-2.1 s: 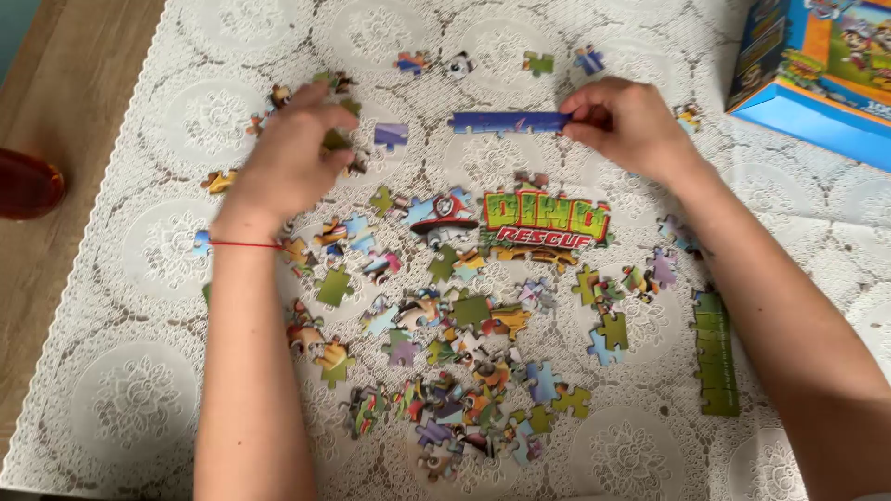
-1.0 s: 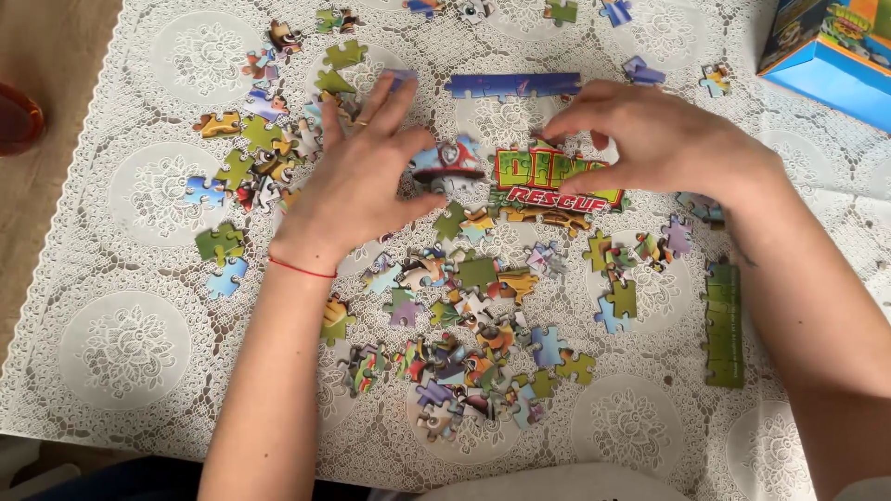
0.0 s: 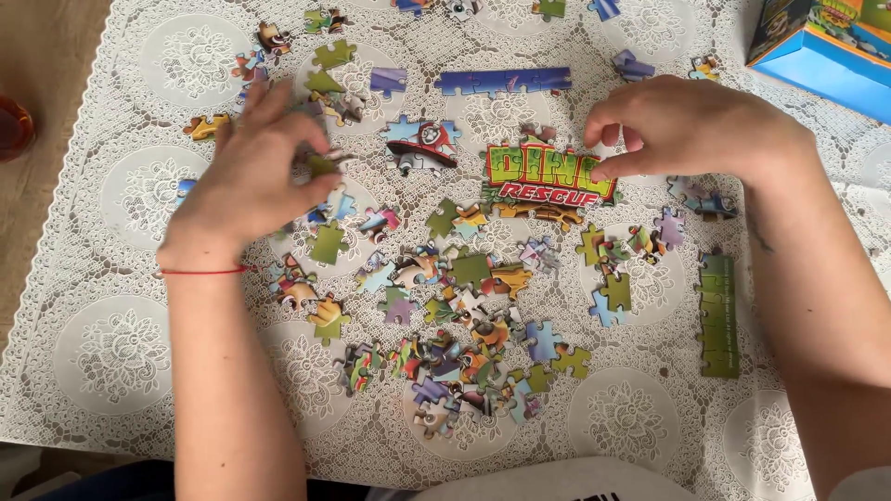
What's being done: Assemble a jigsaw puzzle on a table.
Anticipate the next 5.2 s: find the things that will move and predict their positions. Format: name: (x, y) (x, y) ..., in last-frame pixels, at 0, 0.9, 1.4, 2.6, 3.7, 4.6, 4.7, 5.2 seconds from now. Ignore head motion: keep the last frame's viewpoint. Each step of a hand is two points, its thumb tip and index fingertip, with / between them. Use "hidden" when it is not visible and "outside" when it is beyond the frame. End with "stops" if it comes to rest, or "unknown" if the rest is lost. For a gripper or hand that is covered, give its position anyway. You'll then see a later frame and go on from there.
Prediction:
purple striped puzzle piece: (430, 388) (430, 388) (430, 388) hidden hidden (456, 302) stops
light blue puzzle piece: (542, 340) (542, 340) (542, 340) (542, 340) (539, 330) (541, 231) stops
left hand: (335, 185)/(320, 156) (433, 257)/(412, 234) (416, 287)/(399, 254) (415, 396)/(425, 359) (461, 360)/(433, 303) (483, 310)/(457, 298) (482, 307)/(453, 299) (459, 290)/(445, 273)
right hand: (591, 183)/(595, 146) (542, 257)/(537, 222) (503, 309)/(510, 285) (525, 309)/(523, 287) (550, 356)/(520, 292) (618, 201)/(619, 157) (652, 217)/(663, 180) (669, 249)/(690, 208)

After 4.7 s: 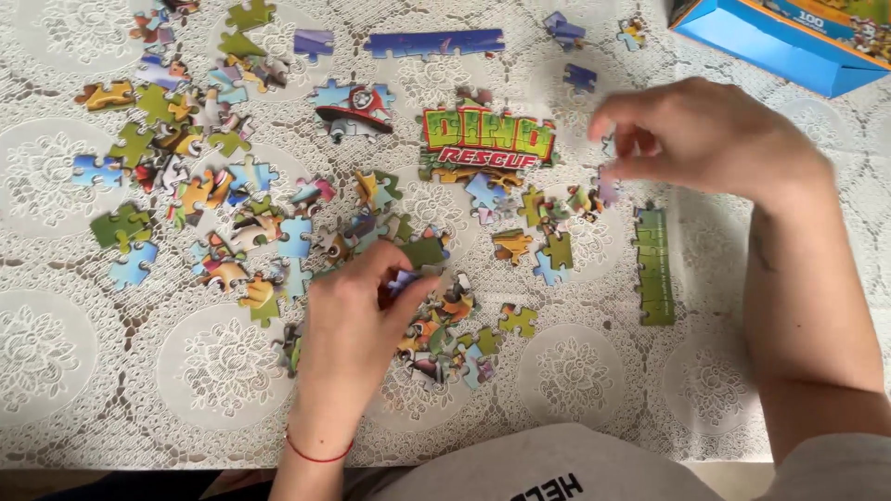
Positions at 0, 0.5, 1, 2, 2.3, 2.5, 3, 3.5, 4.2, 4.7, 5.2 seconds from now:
purple striped puzzle piece: (402, 281) (408, 281) (414, 280) (414, 280) (414, 280) (414, 280) (414, 280) (414, 280) (414, 280) (414, 280) (463, 233)
lilac puzzle piece: (607, 191) (615, 186) (595, 212) (550, 242) stops
left hand: (435, 280)/(404, 275) (410, 264)/(394, 248) (313, 262)/(215, 193) (343, 201)/(297, 138) (176, 157)/(172, 139) (146, 154)/(125, 98) (286, 218)/(193, 108) (277, 238)/(149, 128) (346, 279)/(308, 236) (253, 210)/(259, 198) (227, 215)/(243, 213)
right hand: (595, 178)/(602, 141) (613, 211)/(629, 169) (601, 217)/(594, 203) (555, 255)/(539, 227) (594, 215)/(568, 197) (641, 167)/(616, 134) (426, 288)/(369, 240) (375, 297)/(301, 262) (386, 270)/(366, 239) (389, 195)/(358, 159) (460, 261)/(447, 241)

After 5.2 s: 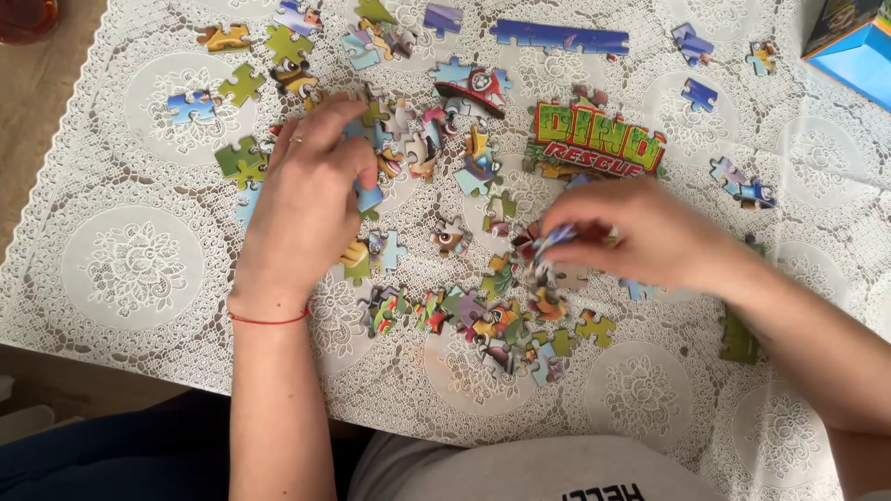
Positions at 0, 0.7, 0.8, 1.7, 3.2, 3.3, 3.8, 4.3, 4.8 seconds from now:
purple striped puzzle piece: (557, 238) (549, 189) (549, 189) (549, 189) (549, 189) (549, 189) hidden hidden hidden
green, red and grey puzzle piece: (386, 309) (386, 309) (386, 309) (454, 243) (493, 222) (496, 220) (629, 129) (636, 92) (616, 97)
red and green puzzle piece: (429, 310) (429, 310) (436, 314) (490, 264) (527, 279) (528, 308) hidden hidden hidden
left hand: (338, 179)/(357, 180) (328, 176)/(363, 152) (332, 175)/(362, 152) (451, 266)/(450, 237) (478, 233)/(475, 204) (475, 230)/(472, 199) (627, 136)/(647, 112) (635, 175)/(632, 130) (654, 194)/(630, 127)
right hand: (554, 266)/(543, 243) (455, 334)/(436, 279) (447, 347)/(435, 293) (517, 268)/(506, 245) (552, 286)/(550, 266) (558, 306)/(554, 289) (681, 122)/(692, 109) (657, 90)/(649, 76) (639, 100)/(642, 68)

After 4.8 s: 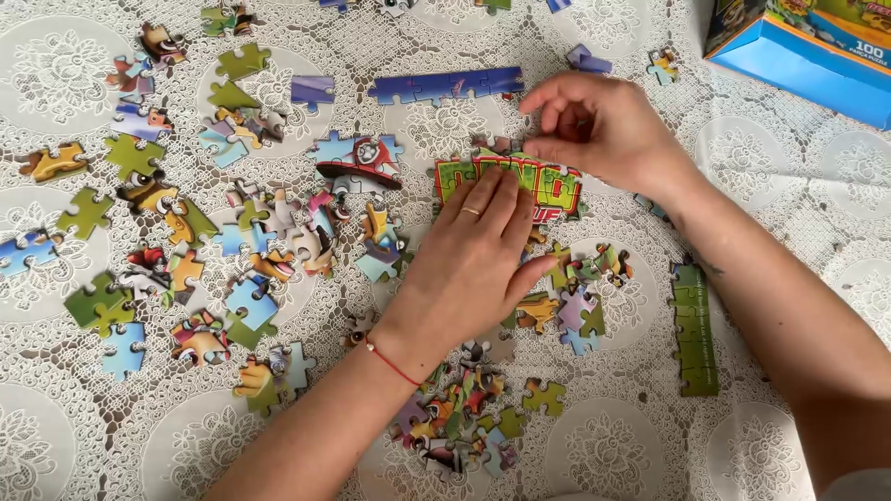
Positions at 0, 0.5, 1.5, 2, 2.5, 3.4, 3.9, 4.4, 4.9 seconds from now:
green, red and grey puzzle piece: (507, 147) (510, 148) (531, 153) stops
red and green puzzle piece: hidden hidden hidden hidden (459, 432) (569, 165) (591, 123) (572, 155) (566, 159)
left hand: (555, 261)/(519, 190) (554, 249)/(510, 178) (514, 233)/(501, 162) (501, 235)/(499, 166) (525, 245)/(537, 180) (569, 272)/(551, 185) (571, 267)/(551, 182) (579, 274)/(551, 184) (579, 277)/(553, 184)
right hand: (530, 150)/(526, 116) (527, 155)/(525, 140) (549, 143)/(534, 131) (533, 273)/(516, 261) (475, 452)/(464, 409) (579, 162)/(573, 154) (599, 136)/(568, 112) (577, 152)/(552, 134) (561, 161)/(563, 151)

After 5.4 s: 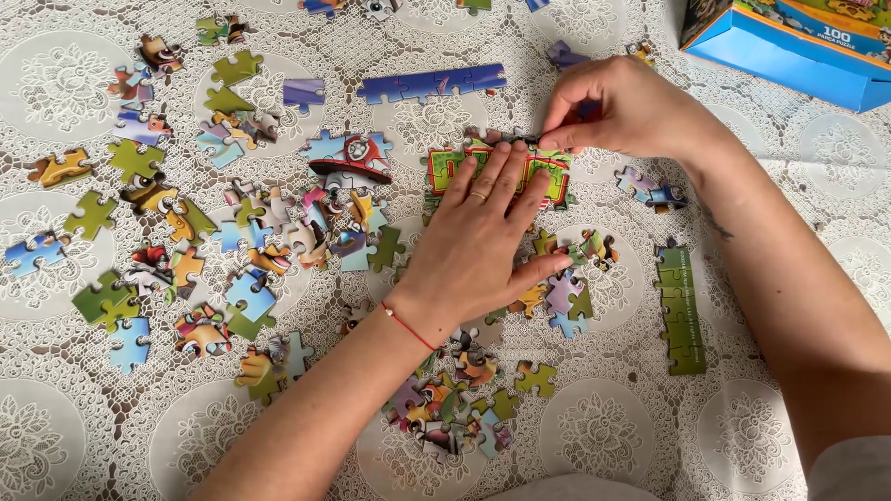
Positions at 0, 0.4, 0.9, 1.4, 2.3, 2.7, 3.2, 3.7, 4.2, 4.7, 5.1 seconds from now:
left hand: (569, 258)/(541, 169) (566, 261)/(540, 168) (568, 259)/(541, 163) (460, 180)/(452, 99) (532, 264)/(546, 186) (545, 373)/(553, 277) (525, 383)/(526, 331) (509, 296)/(513, 271) (539, 302)/(542, 288) (506, 283)/(505, 269) (507, 274)/(518, 266)
right hand: (549, 146)/(546, 136) (554, 146)/(544, 135) (555, 164)/(557, 143) (624, 91)/(616, 71) (638, 107)/(621, 83) (633, 133)/(614, 100) (589, 221)/(582, 201) (582, 284)/(582, 260) (554, 299)/(543, 241) (542, 310)/(522, 255) (538, 283)/(538, 267)

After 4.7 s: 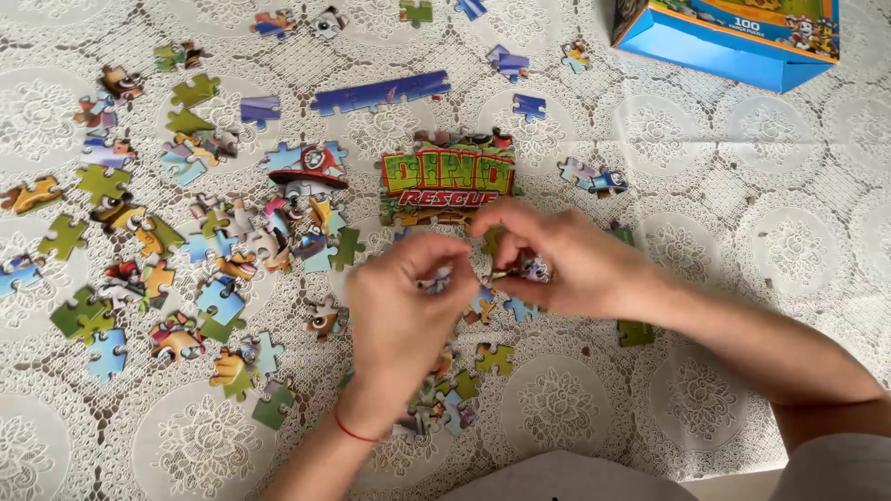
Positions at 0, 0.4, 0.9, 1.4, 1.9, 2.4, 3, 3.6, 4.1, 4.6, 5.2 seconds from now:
left hand: (462, 263)/(459, 250) (462, 255)/(473, 248) (512, 314)/(531, 286) (220, 221)/(213, 196) (276, 282)/(254, 254) (366, 299)/(346, 212) (310, 251)/(317, 225) (339, 249)/(318, 223) (348, 287)/(331, 252) (273, 226)/(248, 188) (273, 221)/(249, 173)
right hand: (501, 288)/(476, 237) (490, 261)/(489, 246) (667, 177)/(660, 173) (749, 166)/(750, 166) (645, 141)/(694, 176) (492, 235)/(475, 160) (491, 231)/(470, 137) (490, 224)/(469, 141) (493, 225)/(467, 147) (496, 226)/(467, 147) (521, 185)/(511, 158)

